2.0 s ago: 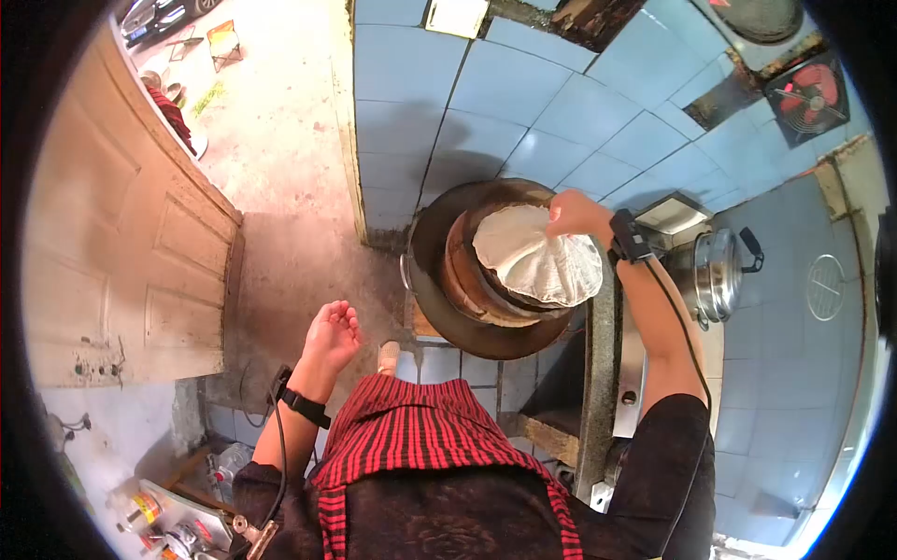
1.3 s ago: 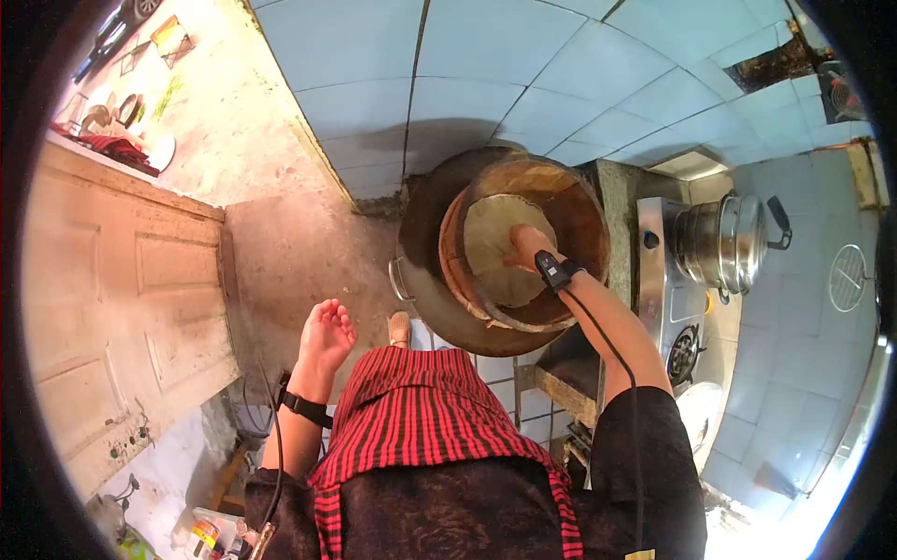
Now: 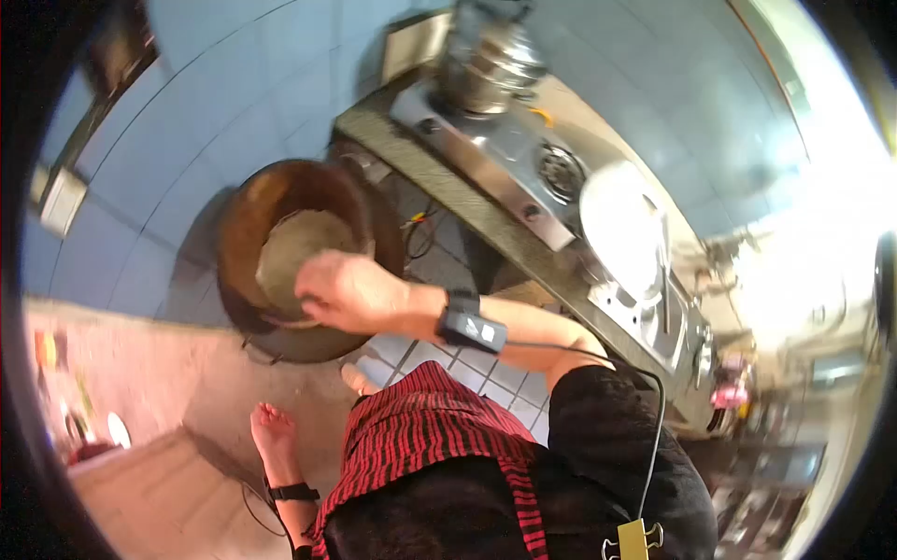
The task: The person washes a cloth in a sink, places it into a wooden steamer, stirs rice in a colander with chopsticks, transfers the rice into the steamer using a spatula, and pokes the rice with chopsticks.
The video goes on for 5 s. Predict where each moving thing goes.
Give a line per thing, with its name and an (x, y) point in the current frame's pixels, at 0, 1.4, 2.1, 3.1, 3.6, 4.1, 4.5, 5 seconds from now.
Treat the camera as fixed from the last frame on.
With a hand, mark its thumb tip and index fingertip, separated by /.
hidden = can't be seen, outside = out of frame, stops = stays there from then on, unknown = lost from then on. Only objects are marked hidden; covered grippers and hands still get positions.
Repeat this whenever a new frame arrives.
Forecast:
pair of brown chopsticks: hidden hidden (612, 280) (612, 280) (614, 276) (567, 267) (653, 293) (643, 303)
left hand: (259, 403)/(261, 405) (662, 247)/(660, 251) (703, 362)/(700, 364) (665, 352)/(658, 350) (627, 299)/(621, 301) (575, 289)/(571, 290) (660, 289)/(655, 290) (642, 313)/(644, 315)
right hand: (317, 310)/(312, 295) (675, 324)/(672, 323) (691, 416)/(688, 415) (679, 450)/(676, 448) (694, 384)/(691, 383) (679, 341)/(675, 341) (663, 310)/(657, 312) (653, 303)/(649, 305)

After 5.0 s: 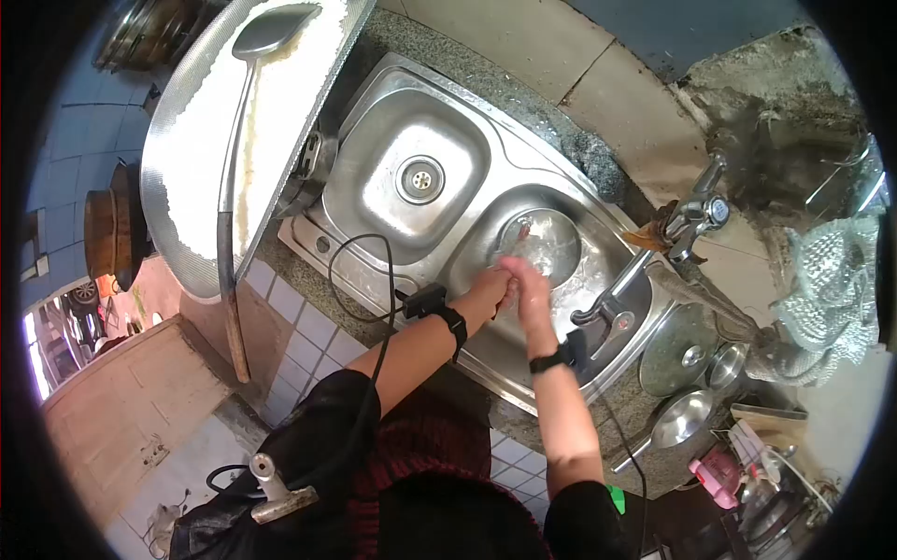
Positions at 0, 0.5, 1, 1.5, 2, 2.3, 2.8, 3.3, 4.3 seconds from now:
pair of brown chopsticks: (514, 256) (543, 283) (517, 260) (529, 401) (433, 431) (194, 149) outside (195, 95) (231, 35)
long-handled metal spatula: (227, 189) (227, 189) (227, 189) (227, 189) (235, 171) (241, 177) (166, 191) (174, 146) (184, 140)
left hand: (511, 277)/(516, 283) (517, 281)/(512, 295) (533, 266)/(539, 277) (499, 381)/(495, 398) (212, 327)/(179, 300) (187, 292)/(188, 276) (142, 316)/(139, 313) (135, 246)/(138, 243) (146, 229)/(146, 230)
right hand: (524, 266)/(507, 268) (577, 265)/(581, 281) (531, 301)/(525, 305) (523, 443)/(519, 430) (427, 451)/(423, 430) (78, 181)/(131, 149) outside (140, 95)/(161, 107) (183, 33)/(195, 54)

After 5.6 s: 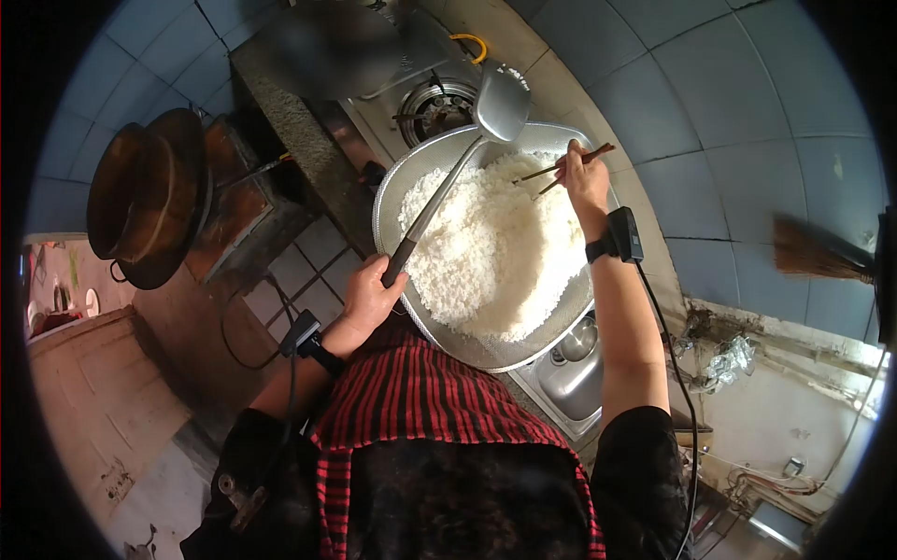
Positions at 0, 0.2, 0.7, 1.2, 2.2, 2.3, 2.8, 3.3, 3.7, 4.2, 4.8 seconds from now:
pair of brown chopsticks: (566, 167) (545, 167) (525, 266) (530, 165) (506, 190) (488, 198) (564, 228) (520, 246) (614, 182) (548, 212) (624, 176)
right hand: (573, 143)/(560, 165) (539, 146)/(527, 169) (520, 240)/(505, 268) (531, 138)/(520, 159) (493, 170)/(490, 188) (469, 179)/(467, 195) (550, 207)/(545, 222) (502, 225)/(509, 240) (615, 156)/(603, 174) (533, 195)/(535, 210) (623, 156)/(614, 169)

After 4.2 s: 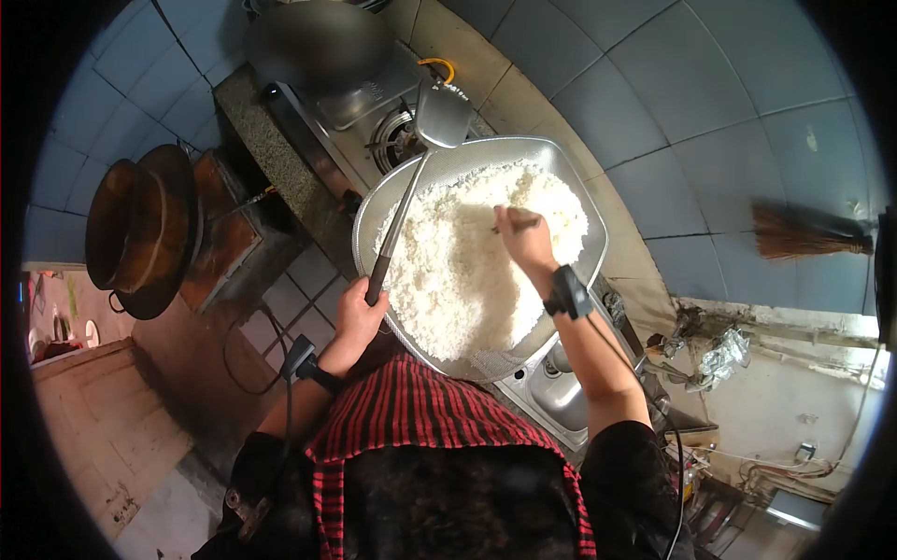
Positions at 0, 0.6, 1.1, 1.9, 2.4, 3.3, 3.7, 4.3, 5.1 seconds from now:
pair of brown chopsticks: (516, 225) (593, 182) (547, 267) (526, 272) (607, 273) (575, 334) (536, 297) (508, 352) (500, 334)
right hand: (499, 211)/(504, 225) (590, 163)/(583, 177) (538, 247)/(530, 264) (511, 250)/(505, 263) (612, 252)/(598, 265) (578, 313)/(559, 320) (534, 272)/(514, 280) (500, 359)/(499, 352) (492, 339)/(492, 336)

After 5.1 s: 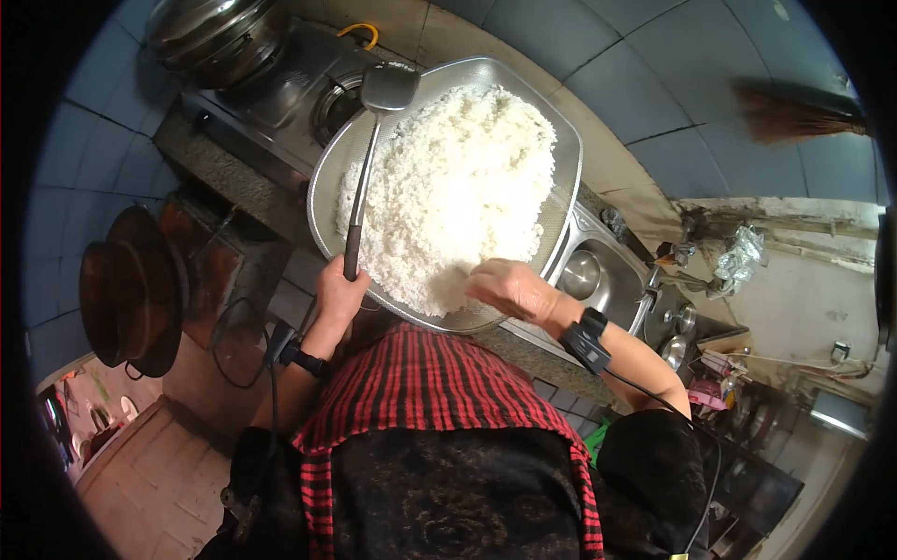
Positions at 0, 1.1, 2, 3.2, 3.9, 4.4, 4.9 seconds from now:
pair of brown chopsticks: (484, 283) (572, 196) (566, 250) (546, 305) (541, 270) hidden hidden
long-handled metal spatula: (366, 171) (370, 171) (385, 212) (440, 295) (476, 275) (551, 263) (546, 204)
left hand: (362, 269)/(355, 275) (362, 270)/(353, 275) (349, 307)/(344, 311) (440, 386)/(436, 396) (472, 380)/(464, 383) (477, 338)/(468, 320) (342, 289)/(343, 282)
right hand: (476, 290)/(476, 288) (563, 181)/(561, 193) (586, 241)/(575, 247) (551, 295)/(543, 299) (543, 270)/(534, 278) (529, 297)/(521, 281) (553, 241)/(556, 249)

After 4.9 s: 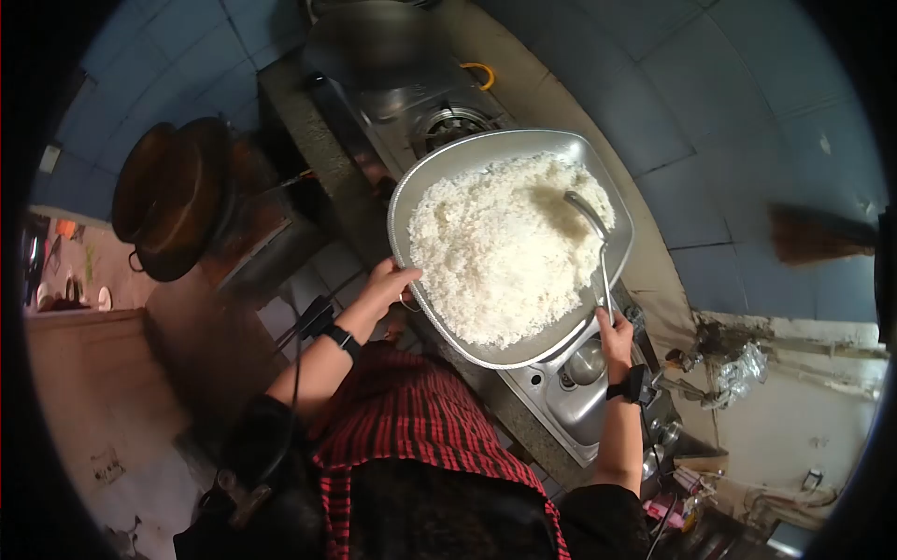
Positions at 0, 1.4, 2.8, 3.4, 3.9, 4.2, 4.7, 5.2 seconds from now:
long-handled metal spatula: (605, 280) (667, 243) (599, 195) (621, 186) (636, 178) (606, 172) (645, 191) (610, 211)
large metal colander of rice: (509, 248) (522, 234) (493, 243) stops
left hand: (422, 270)/(419, 266) (419, 286)/(423, 286) (444, 292)/(445, 293) (453, 294)/(457, 294) (451, 292)/(452, 288) (447, 292)/(445, 288) (447, 297)/(448, 292) (443, 301)/(444, 297)
right hand: (600, 311)/(598, 319) (624, 282)/(630, 276) (620, 211)/(620, 205) (636, 201)/(645, 200) (656, 191)/(661, 193) (624, 180)/(628, 185) (666, 206)/(672, 208) (628, 221)/(633, 223)

